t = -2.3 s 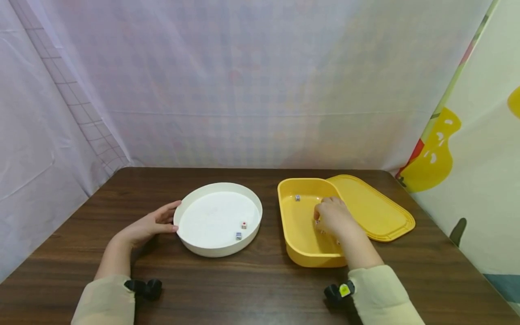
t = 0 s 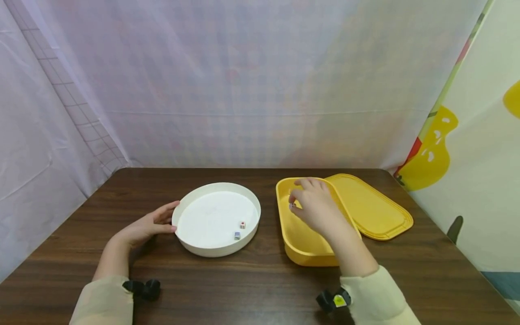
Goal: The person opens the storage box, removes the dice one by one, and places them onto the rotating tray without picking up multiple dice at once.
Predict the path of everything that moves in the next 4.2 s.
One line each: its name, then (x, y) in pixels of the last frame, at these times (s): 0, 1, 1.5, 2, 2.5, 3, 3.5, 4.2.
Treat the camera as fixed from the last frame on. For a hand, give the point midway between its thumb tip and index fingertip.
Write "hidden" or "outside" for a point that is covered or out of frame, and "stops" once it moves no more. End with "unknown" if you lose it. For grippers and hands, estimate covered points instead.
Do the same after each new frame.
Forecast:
small white die: (291, 206) (259, 215) (251, 221) (248, 225) (246, 232) stops
right hand: (297, 205) (267, 213) (259, 218) (256, 222) (255, 224) (264, 215) (286, 205) (300, 198)

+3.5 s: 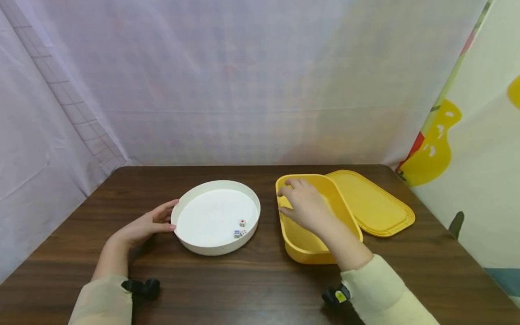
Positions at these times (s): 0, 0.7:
right hand: (286, 203) (300, 195)

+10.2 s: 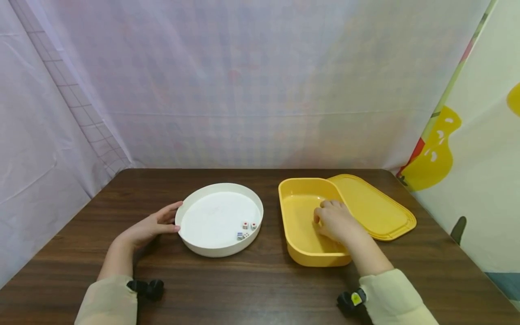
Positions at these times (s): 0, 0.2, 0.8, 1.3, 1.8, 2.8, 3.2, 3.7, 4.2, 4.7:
small white die: (320, 225) (321, 225) (322, 225) (321, 226) (318, 224) (302, 217) (285, 220) (263, 221) (243, 223) (233, 228)
right hand: (323, 223) (325, 224) (330, 226) (330, 225) (323, 222) (307, 218) (292, 221) (270, 221) (251, 223) (241, 227)

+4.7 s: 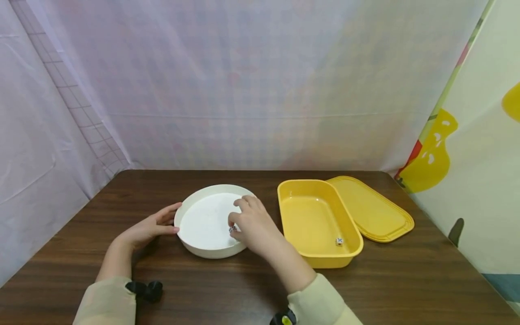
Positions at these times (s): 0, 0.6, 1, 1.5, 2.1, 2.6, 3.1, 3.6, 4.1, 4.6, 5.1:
right hand: (240, 228) (239, 227) (248, 221) (263, 221) (279, 223) (292, 225) (303, 225) (310, 225) (322, 227) (333, 230) (336, 234)

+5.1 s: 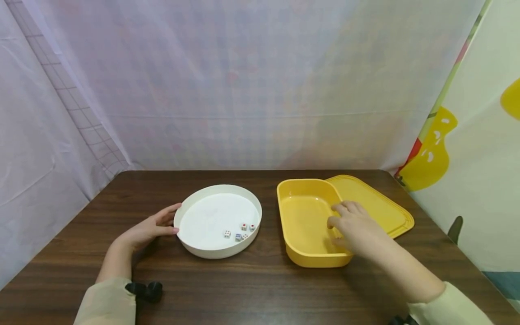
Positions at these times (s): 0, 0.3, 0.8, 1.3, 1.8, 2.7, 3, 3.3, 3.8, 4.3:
small white die: (339, 240) (339, 240) (339, 240) (339, 241) (338, 240) (330, 235) (327, 232) (321, 226) (311, 223) (296, 219)
right hand: (336, 233) (337, 233) (342, 233) (344, 233) (343, 235) (336, 230) (334, 229) (329, 226) (318, 223) (304, 219)

